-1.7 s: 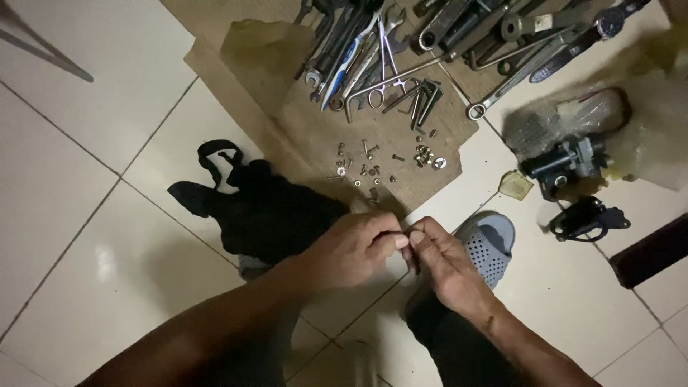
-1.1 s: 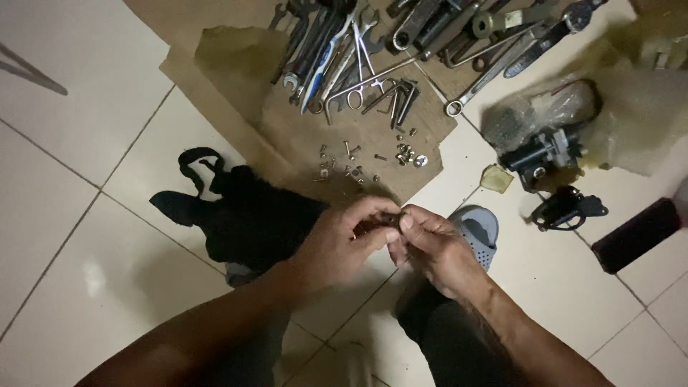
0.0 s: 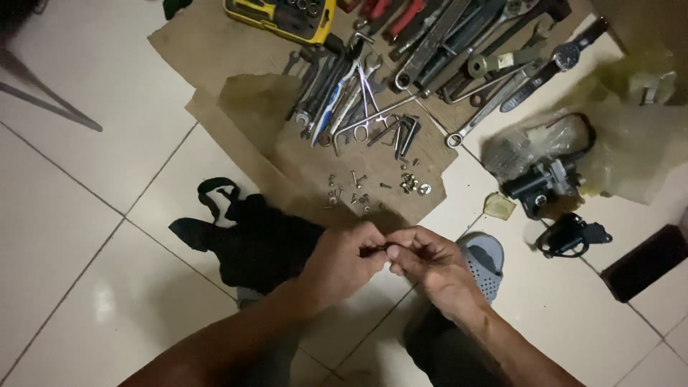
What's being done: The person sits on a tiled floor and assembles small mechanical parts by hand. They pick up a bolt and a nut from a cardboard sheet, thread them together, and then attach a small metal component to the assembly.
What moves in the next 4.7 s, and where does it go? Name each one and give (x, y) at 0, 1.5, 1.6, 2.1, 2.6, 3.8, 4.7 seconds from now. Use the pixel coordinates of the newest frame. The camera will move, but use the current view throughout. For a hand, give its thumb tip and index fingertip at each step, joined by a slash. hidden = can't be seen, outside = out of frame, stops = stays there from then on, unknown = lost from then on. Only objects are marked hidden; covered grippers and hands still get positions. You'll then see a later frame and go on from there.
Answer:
small dark bolt and nut assembly: (381, 248) (410, 248) stops
blue and white toothbrush: (334, 100) (334, 100) (334, 100) (334, 100) (339, 85) (329, 78) (327, 72)
left hand: (384, 254)/(380, 247) (295, 116)/(289, 90) (305, 123)/(297, 90) (288, 124)/(283, 80) (326, 113)/(302, 98) (324, 130)/(315, 111) (326, 118)/(314, 100)
right hand: (390, 253)/(386, 245) (414, 250)/(411, 243) (414, 252)/(411, 243) (416, 252)/(415, 244) (413, 252)/(413, 245) (415, 253)/(413, 245) (412, 253)/(410, 250)

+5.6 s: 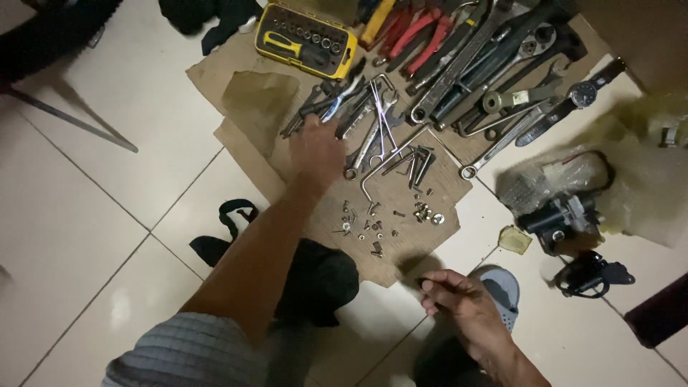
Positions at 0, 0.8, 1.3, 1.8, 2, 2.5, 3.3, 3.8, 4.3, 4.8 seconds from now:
small dark bolt and nut assembly: (421, 282) (419, 281) (418, 282) (427, 272) (443, 251) (460, 233) (454, 238) (450, 247) (439, 264) (454, 247)
dark open-end wrench: hidden hidden hidden hidden hidden (431, 247) (437, 247) (422, 246) (408, 258) (417, 245)
blue and white toothbrush: (340, 99) (336, 117) (346, 107) stops
left hand: (344, 142)/(335, 120) (338, 156)/(334, 153) (315, 168)/(318, 147) (344, 137)/(341, 136) (350, 150)/(341, 153) (418, 277)/(423, 262) (442, 260)/(452, 218) (430, 235)/(422, 210) (402, 255)/(407, 250) (416, 251)/(424, 232)
right hand: (424, 285)/(424, 281) (423, 284)/(423, 280) (422, 285)/(424, 280) (430, 276)/(424, 268) (447, 258)/(443, 245) (465, 236)/(457, 224) (460, 247)/(460, 230) (452, 254)/(452, 239) (442, 270)/(433, 257) (461, 257)/(460, 243)

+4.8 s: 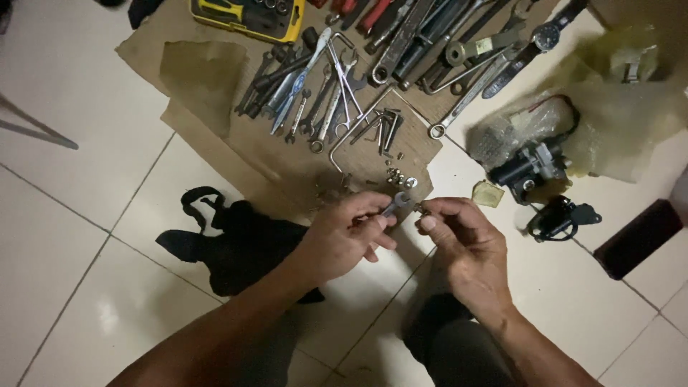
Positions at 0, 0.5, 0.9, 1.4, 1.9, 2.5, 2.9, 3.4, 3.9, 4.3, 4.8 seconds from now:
small dark bolt and nut assembly: (421, 210) (409, 213) (406, 213) (404, 217) (390, 225) (356, 223) (323, 212) (296, 202) (285, 199) (286, 200) (281, 195)
dark open-end wrench: (385, 213) (387, 221) (386, 221) (385, 225) (358, 267) (331, 268) (310, 259) (279, 242) (267, 239) (269, 239) (264, 236)
silver forceps: (345, 91) (345, 91) (345, 91) (345, 91) (345, 91) (345, 91) (345, 91) (345, 91) (345, 91) (345, 91) (335, 82)
left hand: (384, 219)/(392, 199) (392, 218)/(400, 200) (392, 221)/(396, 201) (393, 225)/(395, 206) (385, 230)/(393, 216) (348, 225)/(353, 214) (323, 219)/(329, 207) (287, 204)/(299, 199) (271, 199)/(287, 197) (274, 201)/(288, 199) (268, 198)/(286, 196)
right hand: (429, 219)/(427, 206) (418, 224)/(418, 208) (414, 225)/(413, 214) (410, 225)/(410, 214) (393, 237)/(399, 222) (364, 226)/(363, 222) (347, 207)/(346, 211) (333, 143)/(324, 129) (344, 134)/(322, 120) (333, 142)/(327, 128) (315, 154)/(314, 135)

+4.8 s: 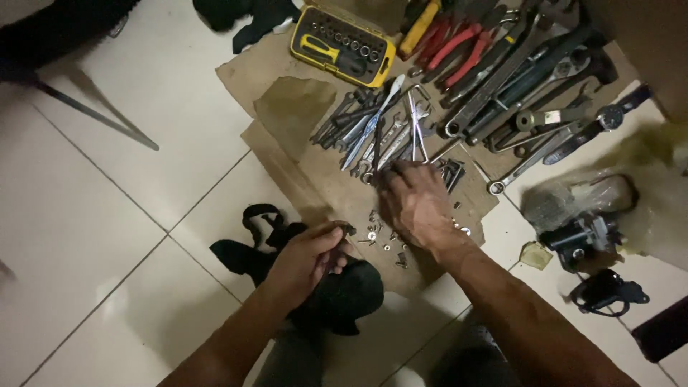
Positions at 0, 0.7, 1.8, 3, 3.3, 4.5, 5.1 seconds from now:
small dark bolt and nut assembly: (348, 228) (347, 232) (344, 231) (344, 223) (375, 213) (443, 262) (457, 239)
dark open-end wrench: (327, 264) (324, 266) (325, 265) (324, 257) (347, 248) (378, 270) (415, 260)
short dark open-end wrench: hidden hidden hidden (411, 188) (442, 217) (486, 275) (465, 275)
left hand: (341, 230)/(350, 229) (339, 233)/(345, 231) (337, 233)/(343, 230) (336, 223)/(347, 225) (365, 213)/(375, 213) (424, 248)/(435, 253) (441, 245)/(449, 230)
right hand: (383, 193)/(385, 176) (365, 203)/(379, 173) (379, 201)/(387, 178) (383, 200)/(385, 183) (457, 246)/(454, 209) (467, 266)/(445, 256) (467, 258)/(454, 228)

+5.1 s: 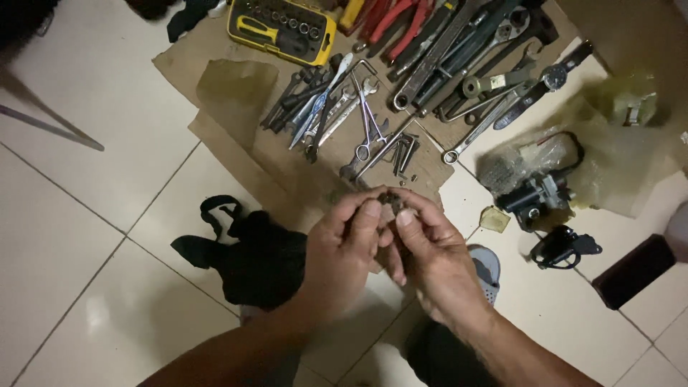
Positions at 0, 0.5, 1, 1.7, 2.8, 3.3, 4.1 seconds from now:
small dark bolt and nut assembly: (391, 203) (386, 209) (391, 250) (384, 250) (384, 251) (384, 256) (382, 250)
dark open-end wrench: (353, 228) hidden hidden (346, 270) (344, 281) (347, 284) (346, 277)
short dark open-end wrench: (400, 236) (399, 246) (415, 253) (412, 248) (418, 251) (415, 254) (411, 249)
left hand: (374, 210)/(385, 196) (388, 222)/(383, 212) (390, 260)/(399, 238) (376, 234)/(386, 228) (375, 246)/(384, 238) (375, 255)/(389, 244) (371, 253)/(385, 239)
right hand: (400, 220)/(388, 192) (389, 224)/(385, 228) (404, 265)/(401, 263) (412, 249)/(395, 252) (399, 260)/(380, 244) (397, 262)/(383, 257) (395, 256)/(383, 246)

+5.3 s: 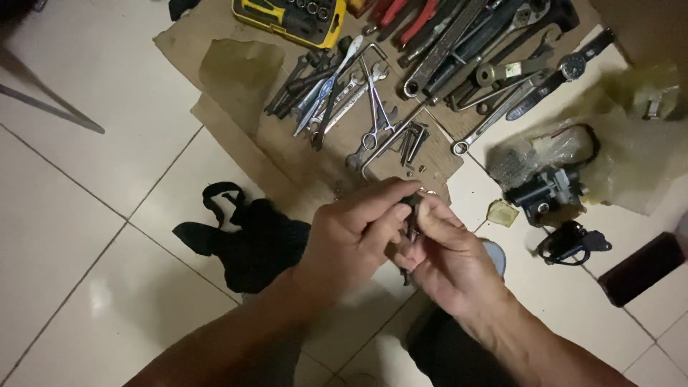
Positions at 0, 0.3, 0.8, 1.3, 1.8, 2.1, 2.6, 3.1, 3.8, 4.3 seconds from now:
small dark bolt and nut assembly: (413, 202) (414, 210) (408, 217) (388, 212) (399, 226) (399, 233) (401, 237) (400, 225) (402, 210) (393, 207)
dark open-end wrench: hidden hidden hidden (362, 258) (357, 253) (347, 260) (352, 265) (360, 281) (380, 255) (372, 250)
short dark open-end wrench: (411, 239) (433, 237) (424, 239) (445, 224) (443, 225) (439, 225) (443, 226) (437, 217) (419, 245) (413, 237)
left hand: (400, 209)/(414, 189) (398, 222)/(414, 195) (398, 220)/(412, 199) (388, 222)/(401, 204) (381, 224)/(398, 218) (379, 231)/(397, 229) (381, 234)/(399, 237) (391, 228)/(401, 219) (400, 224)/(410, 199) (391, 219)/(398, 197)
right hand: (419, 210)/(418, 219) (424, 213)/(417, 204) (423, 216)/(414, 208) (425, 224)/(424, 206) (415, 230)/(402, 216) (415, 232)/(403, 225) (412, 239)/(397, 243) (415, 230)/(400, 222) (419, 220)/(410, 204) (406, 218)/(406, 194)

